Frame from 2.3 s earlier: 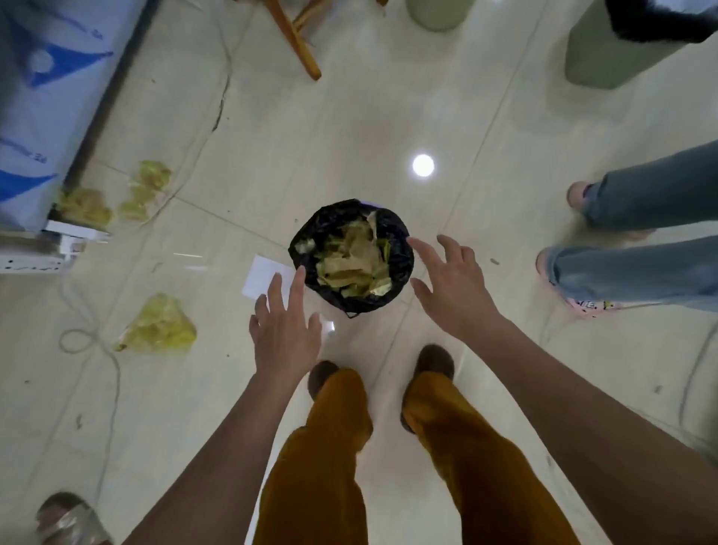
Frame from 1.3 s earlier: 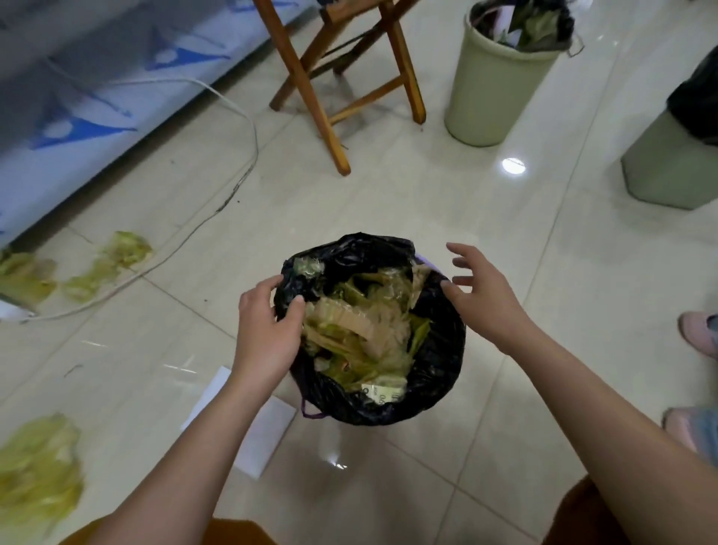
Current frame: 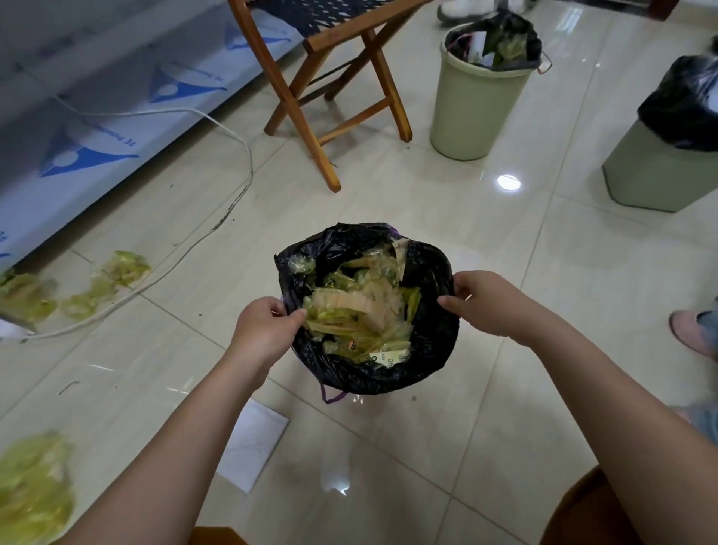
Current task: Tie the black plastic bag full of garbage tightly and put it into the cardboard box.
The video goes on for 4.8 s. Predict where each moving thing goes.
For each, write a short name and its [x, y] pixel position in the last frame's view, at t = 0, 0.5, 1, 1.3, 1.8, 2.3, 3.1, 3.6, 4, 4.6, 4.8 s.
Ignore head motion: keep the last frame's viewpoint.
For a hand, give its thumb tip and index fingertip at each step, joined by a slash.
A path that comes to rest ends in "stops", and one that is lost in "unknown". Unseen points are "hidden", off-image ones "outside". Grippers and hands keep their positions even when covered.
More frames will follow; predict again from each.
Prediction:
full black garbage bag with purple drawstring: [367, 309] [365, 310] [353, 310] [335, 301] [340, 308] [343, 309] [320, 305] [332, 326] [355, 323] [351, 330] [349, 328]
left hand: [302, 307]/[290, 322] [295, 310]/[287, 311] [316, 346]/[308, 345] [266, 293]/[266, 289] [291, 295]/[292, 298] [282, 272]/[278, 286] [312, 224]/[305, 200] [362, 256]/[372, 279] [351, 249]/[366, 280] [340, 254]/[351, 259] [336, 255]/[340, 256]
right hand: [441, 298]/[461, 307] [444, 285]/[447, 297] [438, 280]/[430, 284] [430, 286]/[433, 298] [419, 304]/[424, 299] [418, 277]/[423, 290] [412, 175]/[408, 184] [351, 240]/[331, 250] [364, 259]/[354, 256] [395, 226]/[390, 229] [375, 284]/[375, 287]

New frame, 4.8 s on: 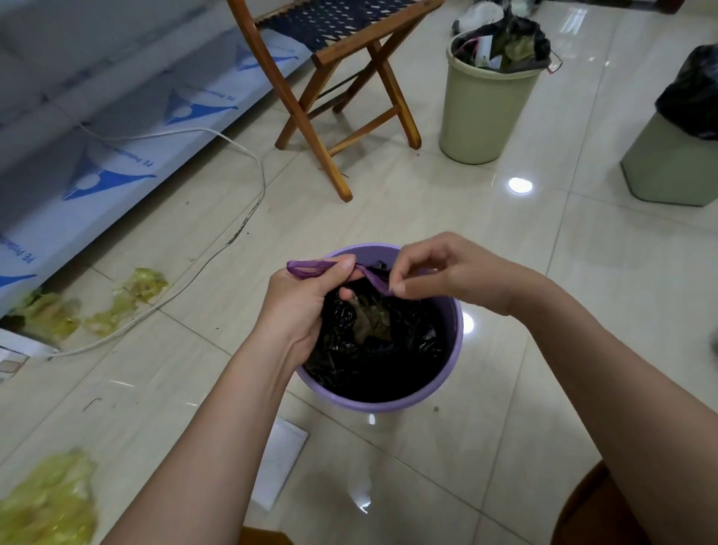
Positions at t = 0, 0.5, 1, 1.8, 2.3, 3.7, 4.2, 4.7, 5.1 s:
full black garbage bag with purple drawstring: [377, 335] [378, 343] [379, 349] [378, 342] [380, 343] [382, 352] stops
left hand: [353, 262]/[356, 264] [365, 294]/[372, 285] [370, 281]/[368, 272] [349, 262]/[358, 281] [374, 288]/[373, 292] [376, 280]/[373, 281] [365, 288]/[360, 274] [360, 289]/[363, 276] [369, 294]/[382, 283]
right hand: [394, 291]/[394, 293] [382, 277]/[358, 286] [375, 291]/[367, 296] [400, 240]/[402, 265] [393, 238]/[391, 267] [368, 303]/[379, 285] [376, 287]/[369, 276] [381, 296]/[373, 275] [387, 290]/[377, 275]

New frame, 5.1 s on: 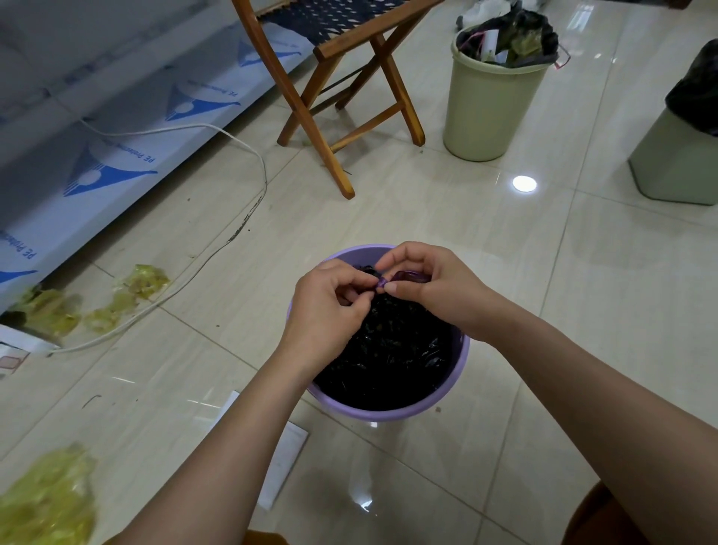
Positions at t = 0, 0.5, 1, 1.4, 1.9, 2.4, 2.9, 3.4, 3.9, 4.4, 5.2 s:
full black garbage bag with purple drawstring: [387, 349] [379, 346] [376, 343] [379, 343] [379, 339] [378, 339] [379, 315] [373, 289] [351, 265] hidden hidden
left hand: [370, 292]/[383, 281] [355, 284]/[350, 293] [332, 302]/[330, 310] [351, 320]/[345, 324] [348, 353]/[325, 291] [353, 354]/[350, 306] [357, 303]/[335, 247] [348, 306]/[326, 253] [352, 327]/[299, 261] unknown
right hand: [389, 288]/[378, 273] [387, 290]/[381, 283] [421, 273]/[406, 275] [428, 269]/[411, 272] [388, 323]/[399, 257] [393, 334]/[382, 292] [409, 270]/[405, 239] [408, 277]/[398, 238] [388, 284]/[379, 214] unknown

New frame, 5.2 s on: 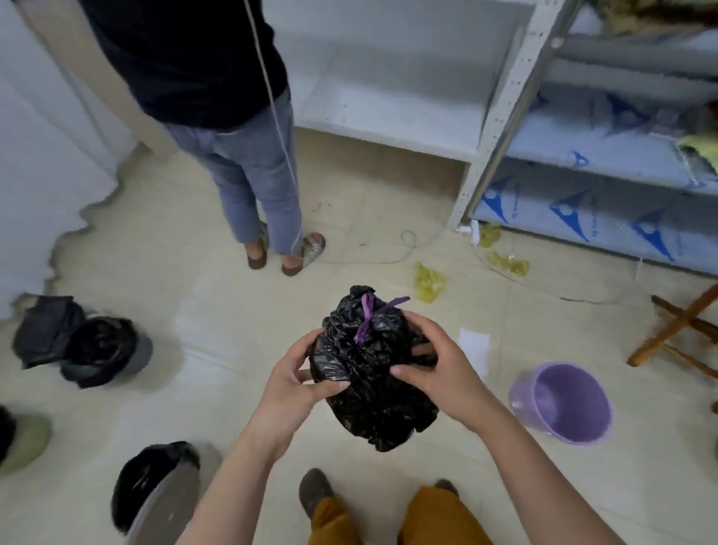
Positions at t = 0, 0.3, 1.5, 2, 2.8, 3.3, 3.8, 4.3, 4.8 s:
full black garbage bag with purple drawstring: [372, 366] [196, 339] outside outside outside outside outside outside outside
left hand: [347, 386]/[333, 330] [119, 365]/[86, 308] outside outside outside outside outside outside outside
right hand: [390, 368]/[398, 312] [168, 335]/[163, 275] outside outside outside outside outside outside outside

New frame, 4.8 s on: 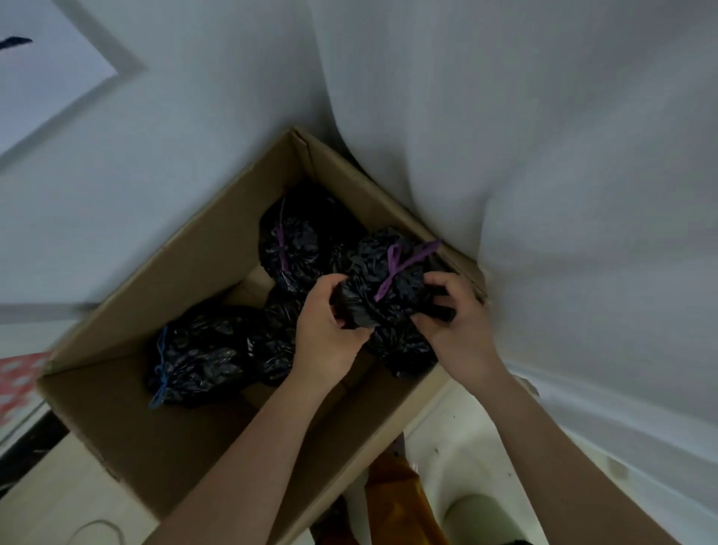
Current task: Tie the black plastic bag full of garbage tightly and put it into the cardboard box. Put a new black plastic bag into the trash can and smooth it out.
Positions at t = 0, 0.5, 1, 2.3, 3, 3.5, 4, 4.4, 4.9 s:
left hand: [379, 323]/[360, 281] [358, 380]/[341, 308] [419, 515]/[441, 445] outside outside outside unknown
right hand: [411, 313]/[419, 279] [383, 396]/[404, 329] [425, 524]/[516, 492] outside outside outside unknown

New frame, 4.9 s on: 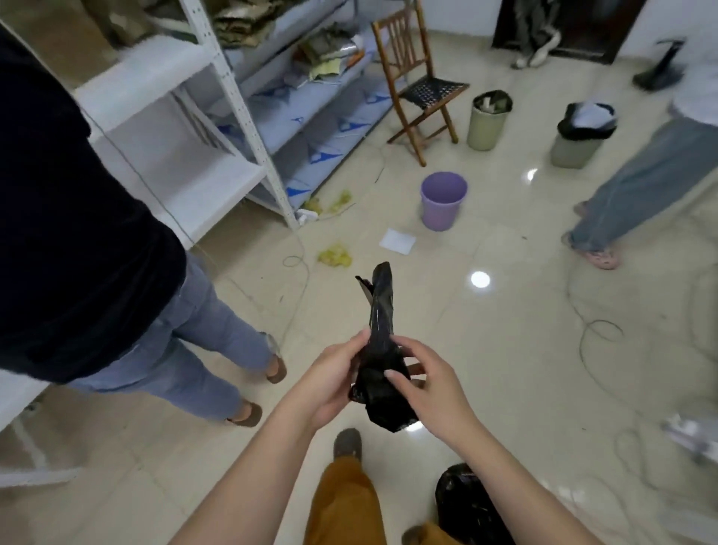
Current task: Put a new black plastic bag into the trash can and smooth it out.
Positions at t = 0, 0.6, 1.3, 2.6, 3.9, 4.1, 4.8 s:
new empty black plastic bag: [381, 354] [433, 206] [493, 91] [480, 34] [488, 6] [485, 8] [486, 29]
left hand: [374, 328]/[397, 341] [433, 204]/[437, 215] [491, 91]/[495, 93] [474, 37]/[481, 33] [486, 6]/[480, 6] [479, 12]/[477, 11] [444, 23]/[450, 19]
right hand: [388, 369]/[387, 337] [440, 208]/[437, 205] [495, 94]/[497, 94] [488, 41]/[483, 39] [494, 3]/[486, 2] [493, 1]/[483, 3] [520, 17]/[513, 14]

